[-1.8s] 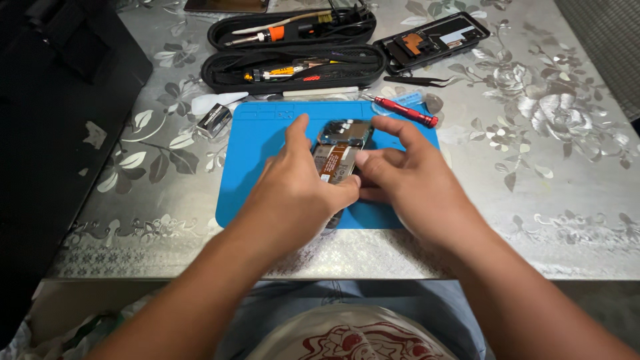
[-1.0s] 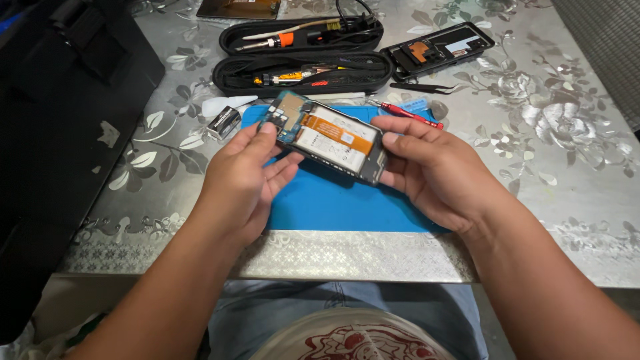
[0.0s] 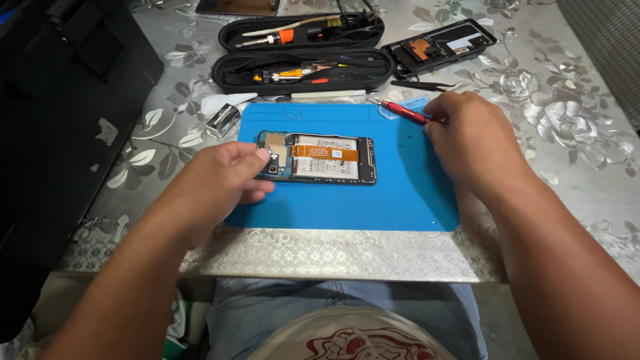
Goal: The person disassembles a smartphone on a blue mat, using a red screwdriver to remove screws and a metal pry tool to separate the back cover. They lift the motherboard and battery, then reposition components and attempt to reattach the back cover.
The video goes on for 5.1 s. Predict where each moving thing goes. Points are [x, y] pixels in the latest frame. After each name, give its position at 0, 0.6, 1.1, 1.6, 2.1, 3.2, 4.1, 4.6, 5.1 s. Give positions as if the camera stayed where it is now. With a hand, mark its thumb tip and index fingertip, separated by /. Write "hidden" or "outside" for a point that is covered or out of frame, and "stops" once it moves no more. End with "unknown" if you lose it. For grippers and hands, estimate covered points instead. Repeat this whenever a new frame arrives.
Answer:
red precision screwdriver: [406, 112] [416, 95] [412, 91] [411, 96] [391, 102] [383, 102] [398, 87] stops
left hand: [267, 152]/[270, 157] [274, 164]/[254, 170] [336, 135]/[340, 109] [359, 149]/[369, 114] [380, 121]/[393, 110] [362, 132]/[374, 119] [356, 134]/[372, 117] [369, 134]/[384, 115] [370, 134]/[378, 117]
right hand: [430, 125]/[429, 110] [442, 76]/[454, 58] [412, 94]/[439, 43] [406, 100]/[433, 49] [396, 87]/[393, 50] [386, 91]/[378, 53] [405, 82]/[401, 44] [384, 86]/[390, 44] [400, 93]/[409, 44]

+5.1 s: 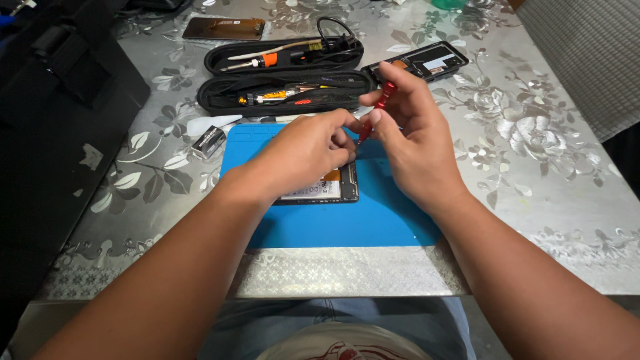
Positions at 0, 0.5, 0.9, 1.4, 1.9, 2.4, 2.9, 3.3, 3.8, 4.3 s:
red precision screwdriver: [373, 117] [394, 112] [391, 117] [390, 119] [390, 118] [394, 113] [378, 117] [375, 117] [366, 118] [360, 118]
left hand: [351, 154]/[359, 138] [323, 131]/[323, 108] [267, 115]/[262, 92] [267, 114]/[269, 100] [264, 131]/[272, 107] [274, 135]/[282, 110] [336, 166]/[341, 136] stops
right hand: [377, 116]/[383, 72] [397, 99]/[413, 68] [390, 105]/[404, 76] [391, 108]/[404, 78] [391, 107]/[404, 77] [394, 104]/[411, 71] [382, 110]/[396, 76] [376, 114]/[386, 78] [363, 114]/[371, 73] [355, 118]/[361, 77]

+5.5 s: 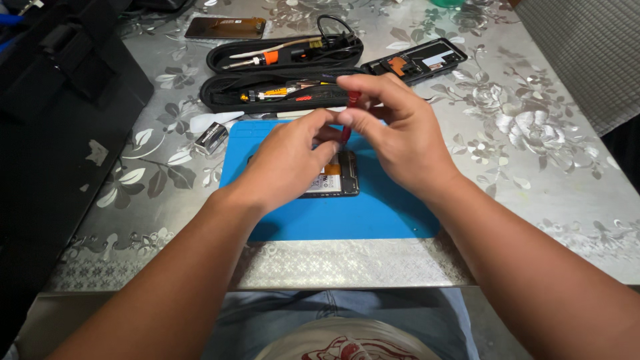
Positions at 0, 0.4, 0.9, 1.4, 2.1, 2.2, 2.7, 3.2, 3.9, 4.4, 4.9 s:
red precision screwdriver: [349, 119] [351, 116] [357, 113] [356, 113] [360, 111] [358, 112] [361, 110] [362, 113] [383, 104] [377, 109] [382, 104]
left hand: [337, 143]/[346, 123] [342, 144]/[351, 124] [339, 158]/[350, 145] [339, 155]/[345, 145] [337, 156]/[342, 150] [339, 154]/[345, 150] [339, 155]/[341, 150] [342, 154]/[339, 151] [318, 132]/[313, 133] [270, 120]/[268, 123] [293, 118]/[292, 115]
right hand: [344, 114]/[340, 82] [348, 116]/[348, 78] [352, 116]/[358, 72] [351, 111]/[358, 65] [363, 112]/[368, 67] [360, 118]/[365, 71] [365, 106]/[366, 63] [358, 111]/[366, 68] [386, 93]/[400, 58] [377, 103]/[389, 66] [378, 105]/[395, 57]

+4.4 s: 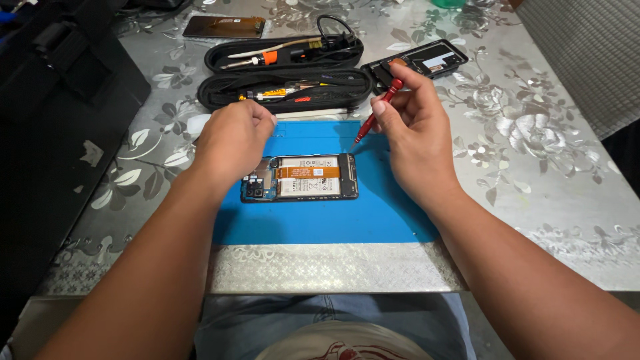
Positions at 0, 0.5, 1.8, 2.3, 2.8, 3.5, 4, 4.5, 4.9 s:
red precision screwdriver: [378, 111] [383, 106] [369, 116] [358, 125] [363, 124] [363, 126] [362, 123] stops
left hand: [269, 121]/[268, 124] [293, 119]/[292, 116] [338, 157]/[336, 152] [334, 156]/[335, 152] [343, 158]/[338, 146] [357, 162]/[351, 146] [366, 154]/[353, 145] [349, 168]/[352, 157] [349, 170]/[352, 162]
right hand: [378, 105]/[390, 67] [379, 107]/[397, 59] [359, 126]/[372, 72] [357, 132]/[352, 84] [353, 131]/[353, 86] [350, 131]/[350, 91] [353, 130]/[352, 84] [359, 126]/[360, 85] [364, 117]/[366, 71]

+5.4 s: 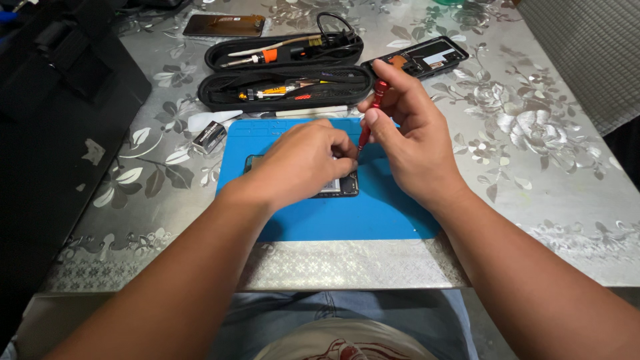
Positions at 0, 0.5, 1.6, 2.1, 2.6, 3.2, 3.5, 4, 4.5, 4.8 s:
red precision screwdriver: [370, 117] [386, 109] [385, 112] [379, 109] [364, 120] [357, 129] [350, 135] [355, 133] [355, 131] [355, 137]
left hand: [354, 166]/[349, 163] [353, 167]/[345, 167] [276, 117]/[276, 115] [335, 166]/[329, 153] [336, 164]/[330, 152] [337, 163]/[331, 151] [339, 166]/[331, 153] [333, 161]/[342, 144] [337, 158]/[348, 147] [337, 162]/[347, 139]
right hand: [370, 113]/[376, 65] [389, 95]/[402, 55] [388, 99]/[400, 64] [377, 109]/[397, 60] [359, 125]/[370, 71] [352, 140]/[357, 89] [347, 143]/[341, 100] [355, 138]/[348, 96] [359, 131]/[352, 90] [352, 138]/[345, 107]

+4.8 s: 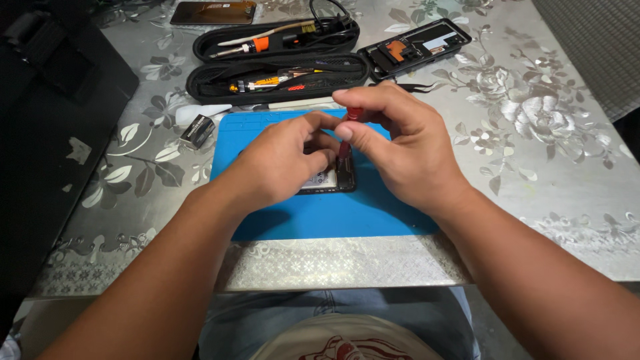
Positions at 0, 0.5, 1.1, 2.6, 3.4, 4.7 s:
red precision screwdriver: [348, 131] [348, 128] [347, 129] [363, 110] [378, 99] [365, 113]
left hand: [330, 157]/[341, 132] [332, 159]/[342, 138] [333, 168]/[338, 149] [338, 175]/[330, 171] [262, 114]/[256, 96] [348, 196]/[345, 149]
right hand: [344, 132]/[336, 99] [348, 126]/[338, 87] [345, 130]/[337, 84] [366, 103]/[369, 53] [381, 85]/[387, 50] [360, 113]/[367, 64]

